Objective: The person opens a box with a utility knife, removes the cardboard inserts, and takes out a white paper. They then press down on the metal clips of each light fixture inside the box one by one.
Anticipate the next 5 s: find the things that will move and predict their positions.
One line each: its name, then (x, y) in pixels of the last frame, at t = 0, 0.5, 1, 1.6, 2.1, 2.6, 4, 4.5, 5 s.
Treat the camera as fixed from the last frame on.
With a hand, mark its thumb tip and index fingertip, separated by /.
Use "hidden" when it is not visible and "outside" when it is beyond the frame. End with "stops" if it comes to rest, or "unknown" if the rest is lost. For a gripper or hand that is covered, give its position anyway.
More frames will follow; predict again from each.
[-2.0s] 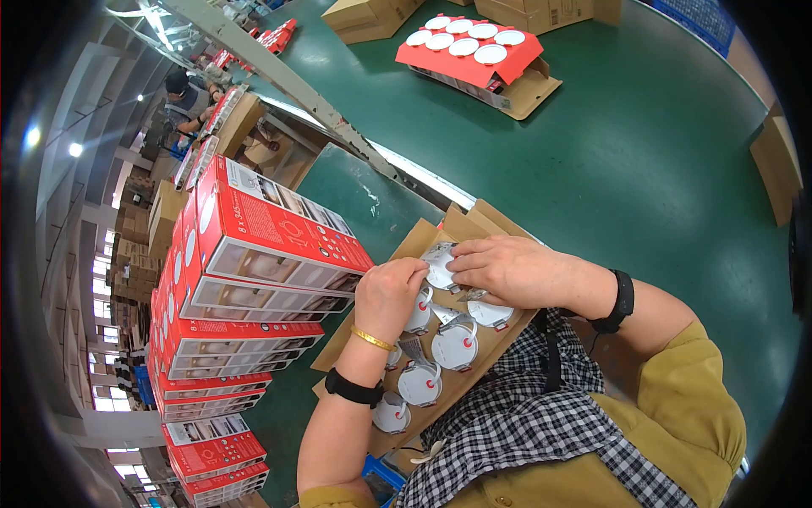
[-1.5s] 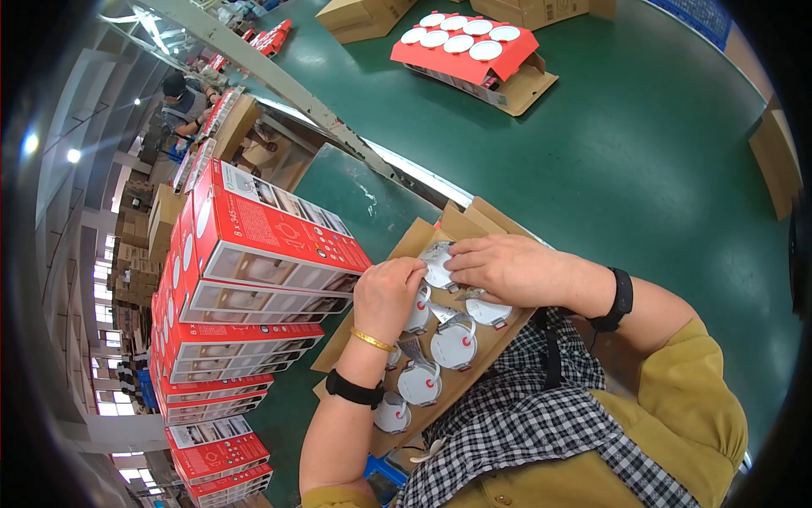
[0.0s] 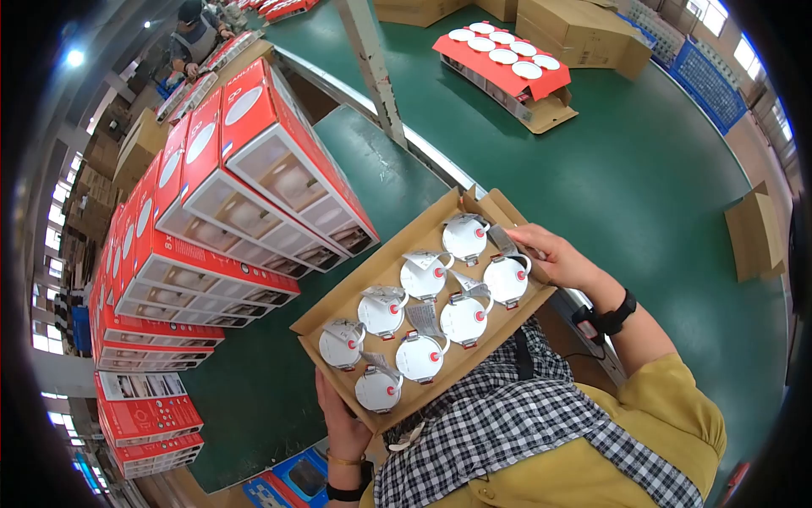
red cardboard insert with eight lights: (422, 314) (420, 327) (398, 301) (571, 224) (658, 153) (659, 141) stops
red product box: (495, 210) (495, 210) (431, 336) (562, 276) (635, 182) (634, 167) stops
red product box: (298, 165) (298, 165) (298, 165) (298, 165) (304, 174) (363, 206) (393, 269) (392, 273) (360, 239)
small utility knife: hidden hidden hidden hidden hidden hidden (506, 279) (494, 303) (575, 221)
left hand: (386, 400)/(336, 364) (321, 384)/(304, 370) (302, 354)/(312, 357) (410, 317)/(389, 279) (309, 160)/(248, 114) (382, 320)/(348, 325) (452, 379)/(440, 380) (449, 379)/(433, 381) (392, 364)/(342, 346)
right hand: (524, 261)/(500, 231) (516, 263)/(511, 232) (482, 239)/(497, 240) (655, 258)/(641, 250) (681, 202)/(670, 213) (575, 230)/(560, 228) (516, 284)/(498, 289) (509, 315)/(479, 299) (572, 271)/(538, 248)

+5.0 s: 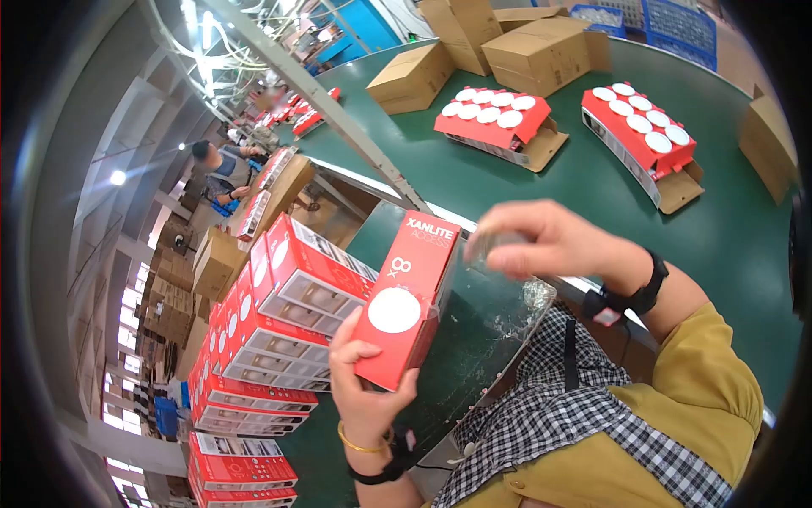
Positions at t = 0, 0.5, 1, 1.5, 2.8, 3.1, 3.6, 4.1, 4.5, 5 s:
red product box: (406, 301) (423, 300) (423, 296) (407, 294) (414, 309) (416, 336) (420, 337) (420, 336) (414, 348) (414, 348)
small utility knife: (482, 244) (453, 239) (453, 238) (451, 241) (465, 273) (456, 287) (461, 288) (461, 292) (438, 293) (421, 312)
left hand: (416, 367)/(373, 347) (370, 332)/(346, 319) (357, 306)/(346, 310) (352, 420)/(352, 413) (293, 502)/(287, 496) (285, 429)/(273, 416) outside (340, 505)/(342, 498) (285, 452)/(280, 437) (334, 398)/(321, 364)
right hand: (486, 274)/(468, 268) (433, 296)/(400, 223) (435, 297)/(404, 222) (431, 291)/(403, 217) (446, 330)/(411, 247) (439, 343)/(406, 261) (445, 347)/(408, 265) (444, 343)/(406, 264) (441, 353)/(406, 285) (424, 339)/(408, 295)

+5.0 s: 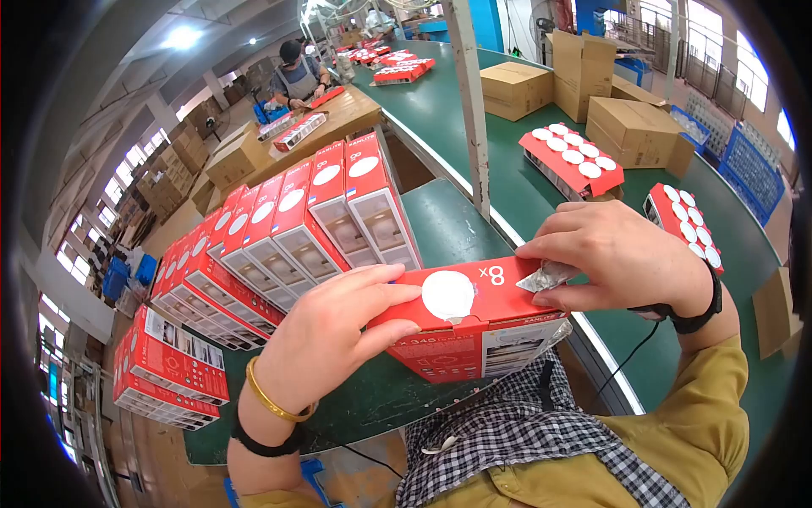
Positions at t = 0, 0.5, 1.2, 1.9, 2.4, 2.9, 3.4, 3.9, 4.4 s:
red product box: (467, 317) (472, 317) (470, 328) (490, 348) (498, 348) (512, 342) (521, 342) (533, 353) (535, 353)
small utility knife: (546, 278) (533, 292) (535, 293) (579, 351) (567, 359) (565, 358) (562, 362) (571, 369) (570, 365)
left hand: (405, 332)/(411, 289) (403, 319)/(424, 275) (400, 306)/(424, 270) (449, 396)/(440, 361) (441, 388)/(435, 352) (497, 361)/(506, 346) (546, 351)/(564, 342) (560, 357)/(579, 346) (559, 359)/(574, 346)
right hand: (541, 302)/(535, 259) (550, 307)/(537, 261) (550, 299)/(534, 259) (571, 358)/(563, 358) (567, 374)/(559, 348) (559, 365)/(554, 350) (553, 375)/(551, 346) (567, 375)/(557, 360) (568, 375)/(563, 352)

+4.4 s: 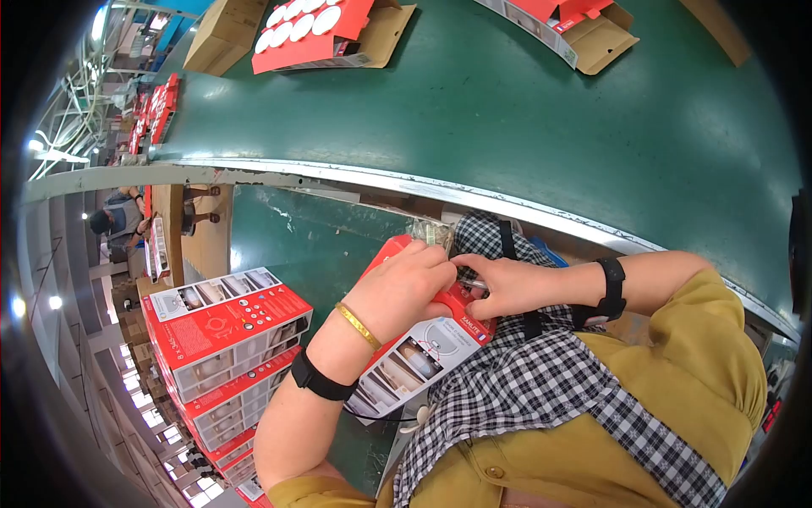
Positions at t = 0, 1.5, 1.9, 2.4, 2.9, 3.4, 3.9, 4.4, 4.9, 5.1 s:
red product box: (406, 330) (408, 320) (401, 330) (364, 356) (335, 376) (326, 386) (316, 385) (327, 376) stops
small utility knife: (472, 283) (479, 282) (476, 283) (493, 239) (437, 260) (426, 244) (386, 237) (396, 226) (447, 257) (448, 317)
left hand: (439, 312)/(442, 287) (437, 288)/(442, 264) (429, 304)/(423, 292) (408, 318)/(403, 311) (404, 327)/(397, 316) (411, 350)/(396, 328) (403, 386)/(355, 359) (403, 377)/(353, 355) (396, 369)/(348, 350) (396, 368)/(347, 350)
right hand: (469, 314)/(459, 262) (478, 309)/(464, 260) (470, 313)/(458, 263) (483, 273)/(461, 250) (440, 278)/(427, 259) (431, 262)/(411, 230) (394, 245)/(389, 234) (390, 252)/(385, 245) (456, 276)/(437, 271) (482, 314)/(454, 314)

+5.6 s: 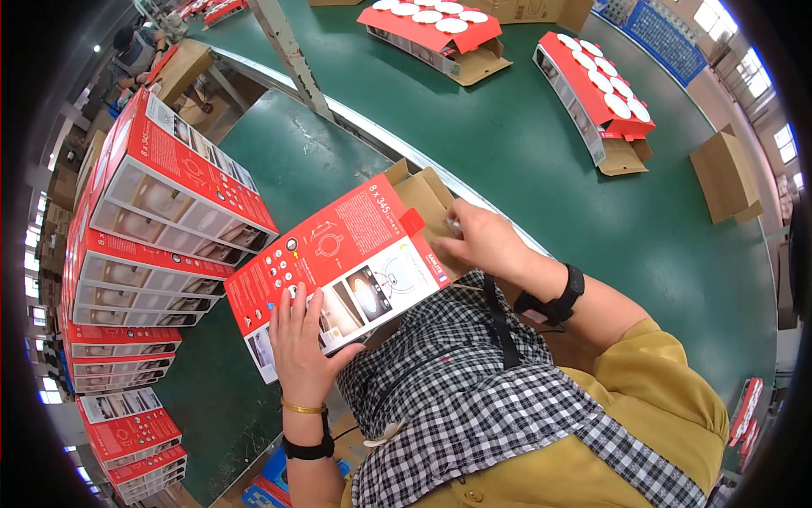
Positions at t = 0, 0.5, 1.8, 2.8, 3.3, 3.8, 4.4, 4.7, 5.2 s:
red product box: (337, 274) (333, 280) (308, 297) (335, 191) stops
red cardboard insert with eight lights: (429, 218) (429, 237) (429, 230) (491, 156) (483, 165) (485, 164) (487, 159) (406, 172) (242, 326)
white paper sheet: hidden hidden (427, 234) (485, 150) (293, 247) (260, 305) (260, 305) (260, 305) hidden
small utility knife: (454, 227) (483, 215) (516, 174) (583, 149) (580, 154) (581, 152) (581, 146) (557, 119) (308, 236)
left hand: (352, 347)/(316, 292) (347, 358)/(306, 302) (319, 373)/(280, 320) (436, 170)/(417, 142) (223, 276)/(229, 256) (262, 237)/(255, 214) (378, 164)/(373, 154) (256, 218)/(256, 198) (191, 376)/(187, 361)
right hand: (437, 241)/(454, 231) (467, 228)/(475, 221) (503, 177)/(483, 186) (569, 149)/(554, 143) (567, 152)/(554, 149) (568, 153)/(552, 148) (568, 146)/(552, 144) (547, 121)/(512, 127) (296, 256)/(314, 260)

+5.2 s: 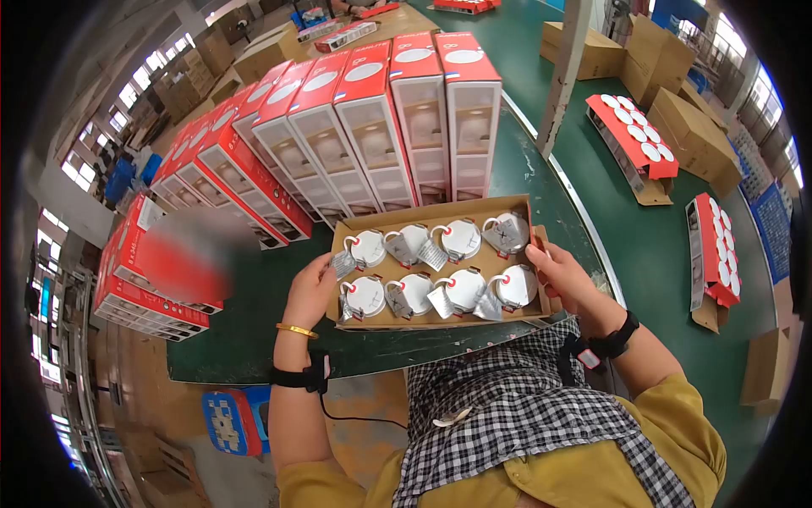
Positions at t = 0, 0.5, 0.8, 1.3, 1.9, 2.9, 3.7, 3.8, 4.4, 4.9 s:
red cardboard insert with eight lights: (436, 264) (490, 274) (508, 272) (500, 276) (497, 276) (500, 276) stops
left hand: (332, 270)/(330, 256) (401, 303)/(413, 296) (396, 287)/(389, 265) (438, 255)/(440, 246) (443, 276)/(443, 253) (450, 267)/(448, 259) (449, 267)/(448, 260) (448, 268)/(447, 260) (464, 321)/(465, 313) (464, 317)/(463, 313)
right hand: (531, 246)/(523, 256) (591, 239)/(575, 246) (606, 242)/(609, 222) (493, 323)/(466, 298) (471, 284)/(463, 266) (481, 271)/(458, 256) (483, 271)/(458, 257) (483, 273)/(459, 258) (496, 321)/(481, 304) (494, 321)/(480, 303)

